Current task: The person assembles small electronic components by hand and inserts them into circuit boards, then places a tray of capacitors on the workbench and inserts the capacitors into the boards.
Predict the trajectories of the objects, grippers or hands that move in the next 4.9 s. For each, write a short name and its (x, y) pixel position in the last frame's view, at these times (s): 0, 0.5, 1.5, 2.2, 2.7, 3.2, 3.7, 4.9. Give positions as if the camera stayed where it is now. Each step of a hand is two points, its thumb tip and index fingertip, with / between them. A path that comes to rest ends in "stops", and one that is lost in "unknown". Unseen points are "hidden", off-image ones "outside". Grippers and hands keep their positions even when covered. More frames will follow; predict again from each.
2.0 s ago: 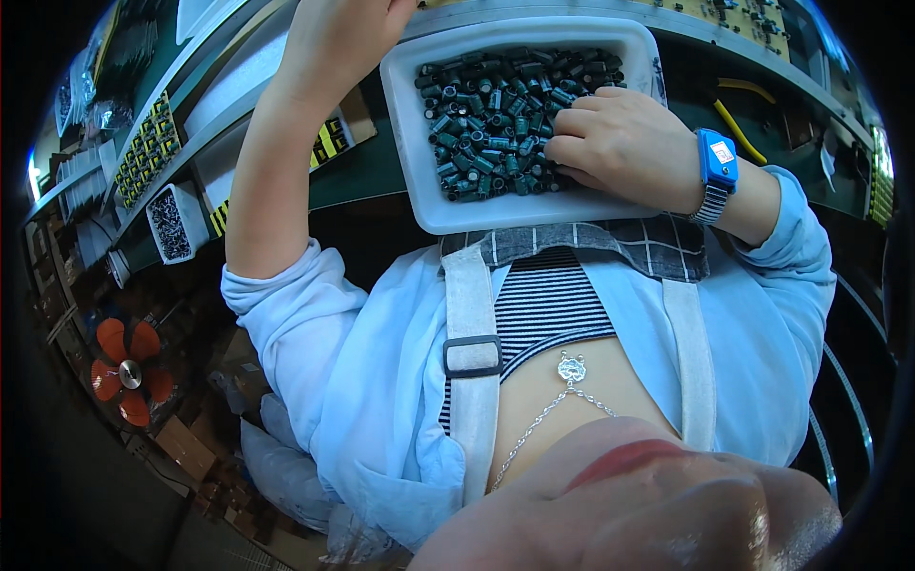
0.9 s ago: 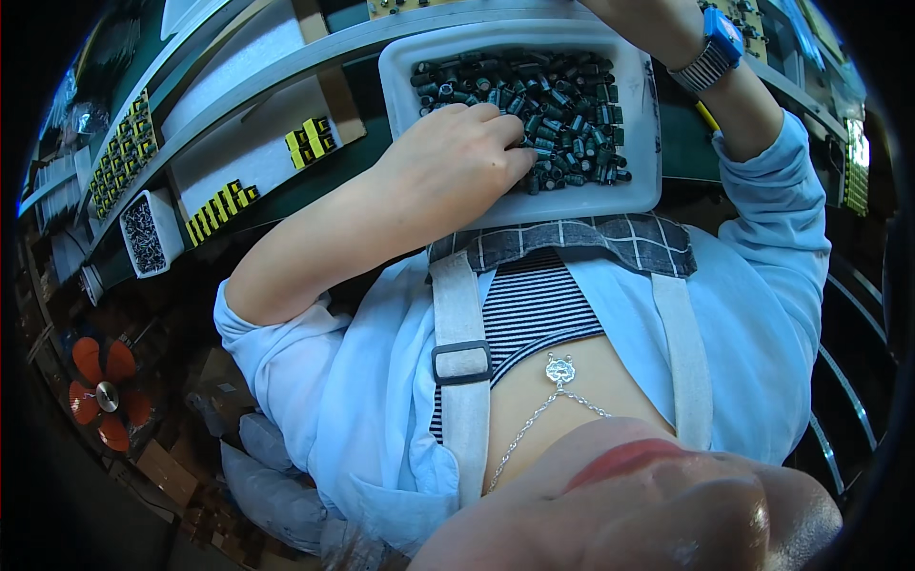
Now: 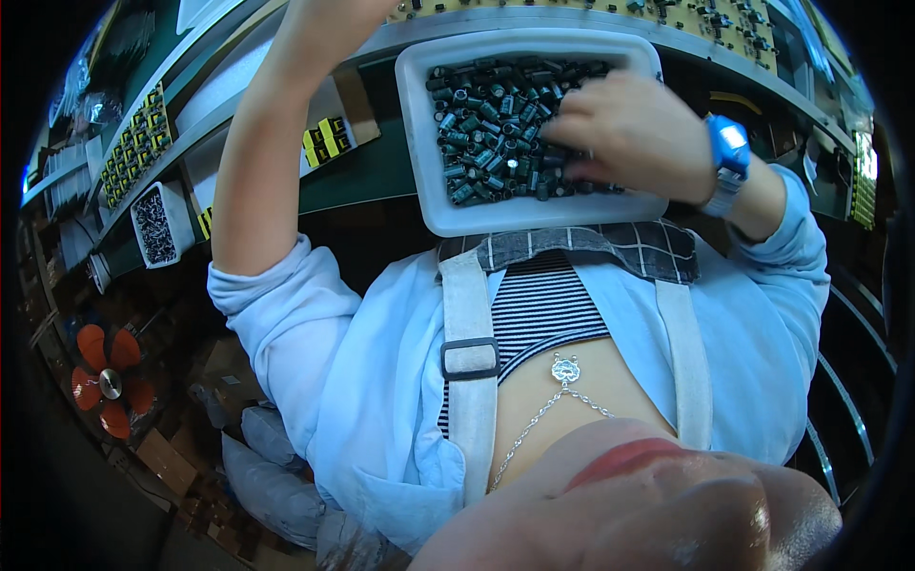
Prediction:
left hand: outside outside (507, 173)/(518, 159) (518, 128)/(516, 119) outside outside outside (488, 175)/(497, 167)
right hand: (572, 142)/(568, 122) (571, 168)/(548, 148) outside outside (592, 133)/(568, 107) (554, 183)/(537, 167) (539, 184)/(534, 170) outside

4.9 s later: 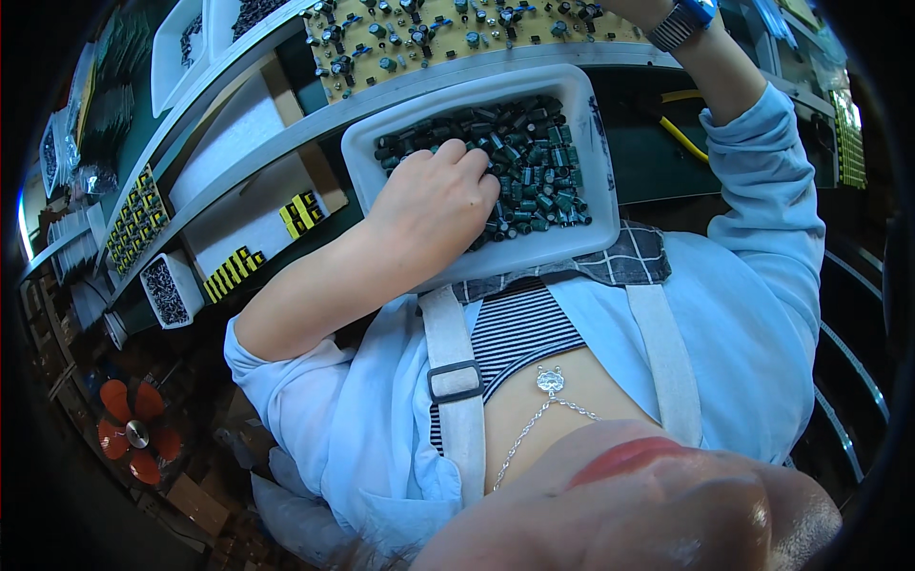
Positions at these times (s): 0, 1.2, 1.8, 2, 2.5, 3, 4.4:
left hand: (466, 204)/(473, 195) (474, 205)/(483, 190) (492, 201)/(509, 177) (526, 219)/(545, 206) (506, 219)/(522, 208) (523, 222)/(541, 208) outside
right hand: outside (542, 192)/(538, 183) (577, 115)/(564, 76) outside outside outside (546, 211)/(539, 197)

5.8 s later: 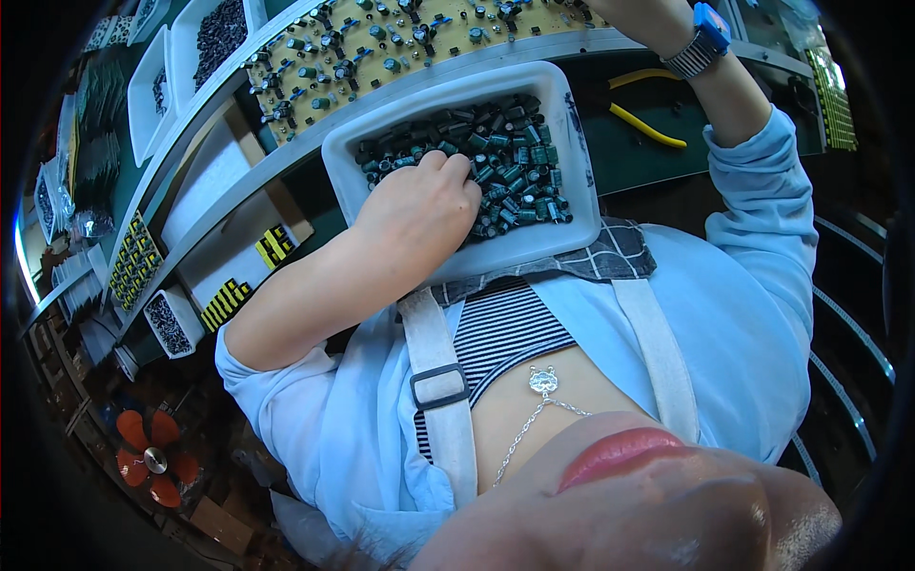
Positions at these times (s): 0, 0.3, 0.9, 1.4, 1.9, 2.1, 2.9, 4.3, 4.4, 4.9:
yellow circuit board panel: (443, 27) (443, 27) (443, 27) (443, 27) (443, 27) (443, 27) (443, 27) (450, 20) (421, 26) (391, 44)
left hand: (449, 212)/(451, 201) (437, 206)/(453, 187) (444, 0)/(440, 1) outside (447, 4)/outside (496, 181)/(501, 154) (470, 194)/(480, 184) outside outside outside
right hand: outside outside (503, 211)/(489, 192) (485, 205)/(451, 185) (536, 120)/(510, 100) (595, 14)/(587, 5) (591, 15)/(579, 3) (671, 22)/(660, 2) (642, 25)/outside (528, 152)/(505, 130)

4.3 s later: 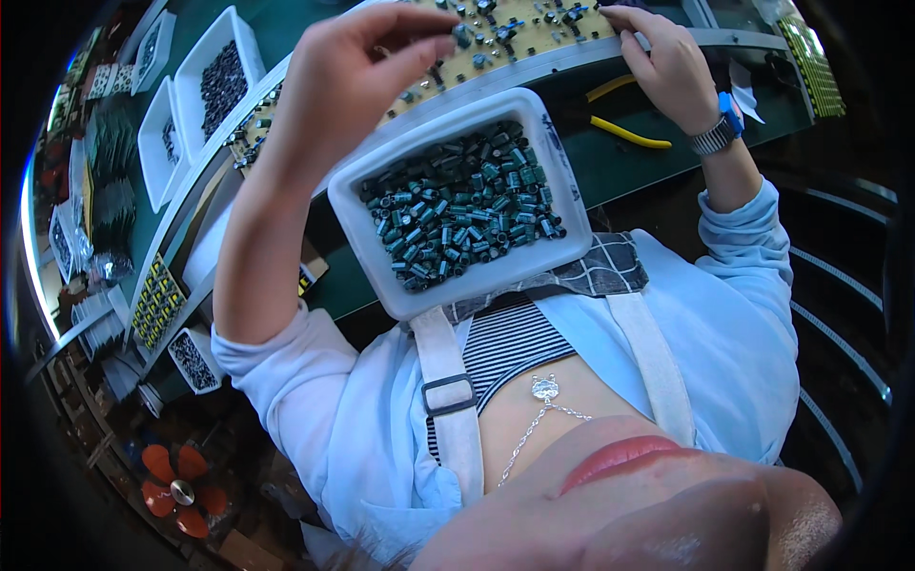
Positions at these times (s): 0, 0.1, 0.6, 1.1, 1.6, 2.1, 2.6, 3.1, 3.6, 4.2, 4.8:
yellow circuit board panel: (422, 69) (395, 78) (369, 95) stops
dark green capacitor: (462, 34) (447, 13) hidden hidden hidden hidden hidden hidden hidden hidden hidden
dark green capacitor: hidden hidden hidden hidden (471, 243) (488, 65) hidden hidden hidden hidden hidden
left hand: (447, 50)/(452, 35) (440, 14)/(440, 12) (426, 5)/(412, 3) (422, 14)/(418, 5) (435, 15)/(430, 11) (512, 211)/(534, 153) (538, 232)/(590, 173) (485, 232)/(495, 218) (471, 237)/(496, 215) (452, 29)/(448, 20) (441, 30)/(451, 19)
right hand: (627, 31)/(615, 14) (600, 41)/(584, 17) (503, 187)/(478, 169) (501, 251)/(496, 238) (491, 246)/(472, 232) (498, 91)/(483, 59) outside outside outside (521, 217)/(503, 203) (506, 224)/(496, 211)

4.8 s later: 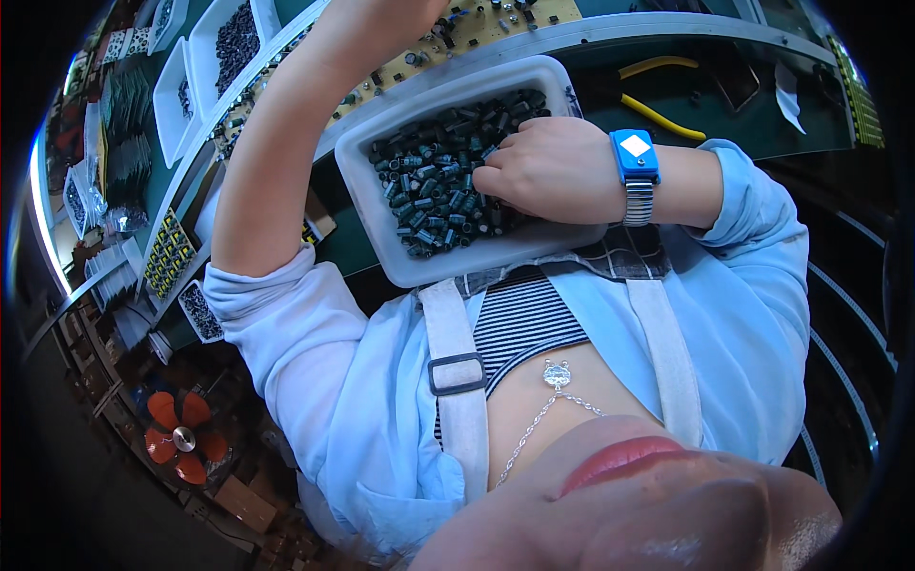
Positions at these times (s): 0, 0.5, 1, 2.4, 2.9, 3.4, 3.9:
dark green capacitor: hidden hidden hidden (529, 150) (518, 96) hidden hidden
left hand: outside outside outside (503, 162)/(523, 148) (492, 115)/(505, 95) (477, 20)/(482, 7) (483, 14)/(483, 4)
right hand: (514, 195)/(505, 181) (499, 191)/(480, 178) (503, 173)/(483, 161) outside outside (541, 164)/(528, 145) (518, 188)/(506, 173)

